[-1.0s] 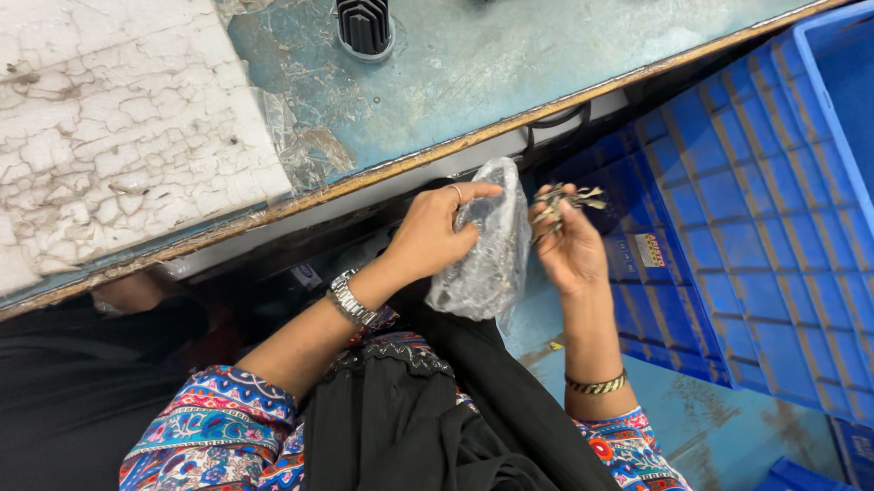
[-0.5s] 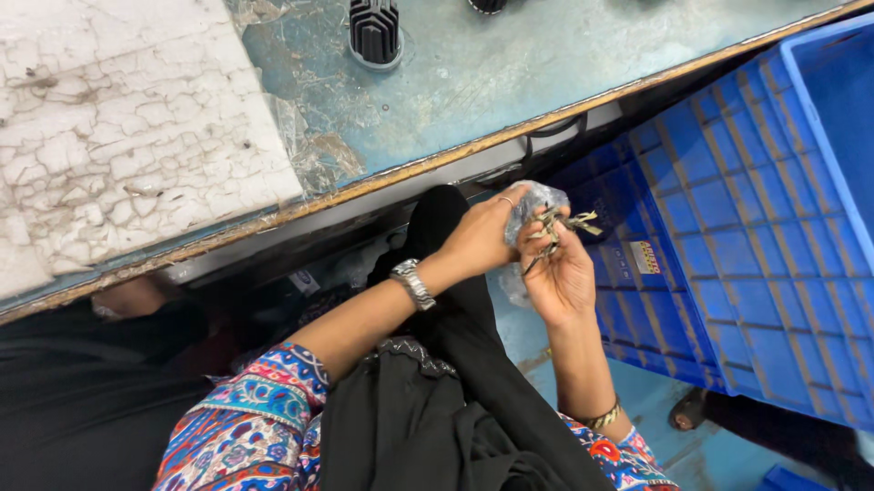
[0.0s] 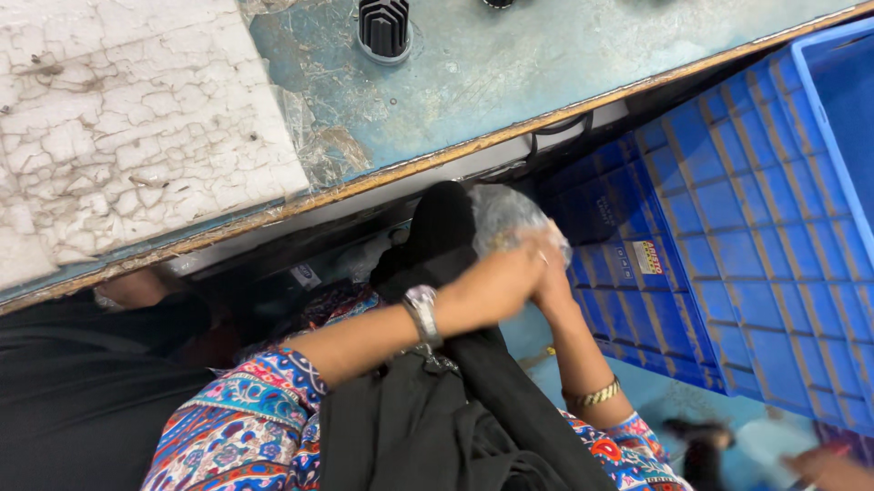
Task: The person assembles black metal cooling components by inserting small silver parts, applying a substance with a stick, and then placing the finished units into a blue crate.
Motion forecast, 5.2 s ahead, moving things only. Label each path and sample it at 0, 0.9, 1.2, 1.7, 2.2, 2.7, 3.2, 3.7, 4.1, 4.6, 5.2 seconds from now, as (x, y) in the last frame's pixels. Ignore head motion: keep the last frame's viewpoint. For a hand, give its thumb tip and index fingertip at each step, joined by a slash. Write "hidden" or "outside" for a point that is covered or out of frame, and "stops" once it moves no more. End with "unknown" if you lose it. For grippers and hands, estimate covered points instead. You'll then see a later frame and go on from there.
clear plastic bag: (512, 222) (488, 213) (501, 212) (513, 223) (510, 229) (499, 250) (524, 265) (526, 237) (527, 238) (529, 232) (542, 237)
bunch of small metal parts: (508, 241) (496, 228) hidden hidden hidden hidden (500, 253) (507, 224) (506, 225) (509, 225) (522, 230)
left hand: (520, 274)/(549, 229) (514, 283)/(541, 233) (500, 265)/(525, 227) (502, 264)/(535, 233) (487, 269)/(523, 239) (522, 315)/(558, 286) (481, 278)/(497, 204) (459, 229)/(472, 198) (474, 241)/(472, 186) (483, 223)/(481, 204) (484, 221)/(482, 211)
right hand: (512, 250)/(512, 234) (513, 262)/(507, 245) (508, 257)/(507, 243) (510, 270)/(511, 259) (501, 271)/(507, 260) (499, 298)/(489, 282) (496, 253)/(488, 231) (505, 215)/(496, 196) (509, 228)/(504, 203) (499, 218)/(499, 203) (518, 228)/(511, 214)

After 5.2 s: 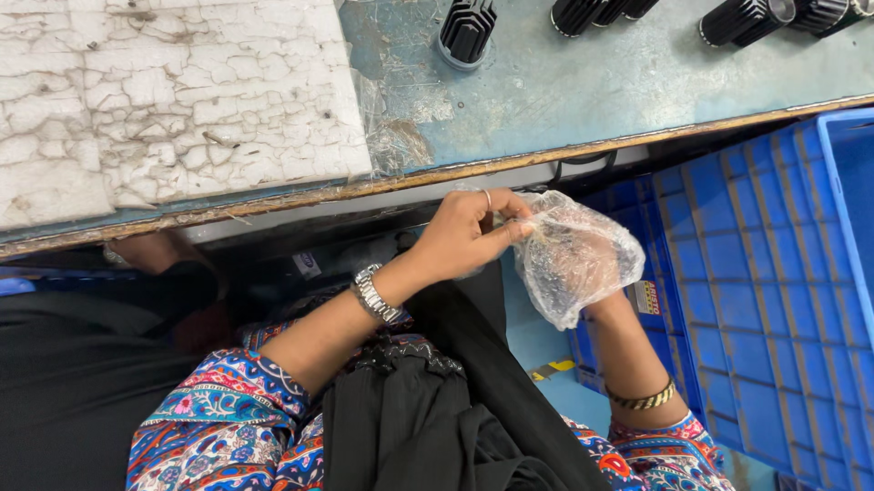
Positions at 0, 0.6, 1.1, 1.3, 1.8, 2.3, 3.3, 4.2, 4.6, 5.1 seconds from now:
clear plastic bag: (571, 255) (567, 249) (561, 241) (552, 237) (531, 239) (565, 239) (536, 256) (565, 260) stops
bunch of small metal parts: (546, 245) (542, 241) (556, 231) (548, 230) (549, 239) (552, 251) hidden (511, 283) (512, 263) (515, 259)
left hand: (524, 228)/(522, 218) (531, 262)/(541, 207) (524, 238)/(520, 224) (519, 230)/(512, 215) (499, 232)/(493, 227) (522, 253)/(522, 241) (559, 327)/(564, 315) (502, 258)/(519, 222) (490, 242)/(506, 227) (483, 229)/(498, 224)
right hand: (544, 243)/(538, 228) (535, 235)/(540, 205) (536, 230)/(540, 213) (555, 220)/(550, 212) (562, 224)/(560, 212) (551, 227)/(545, 210) (542, 261)/(537, 238) (517, 229)/(516, 215) (522, 231)/(510, 217) (512, 253)/(513, 220)

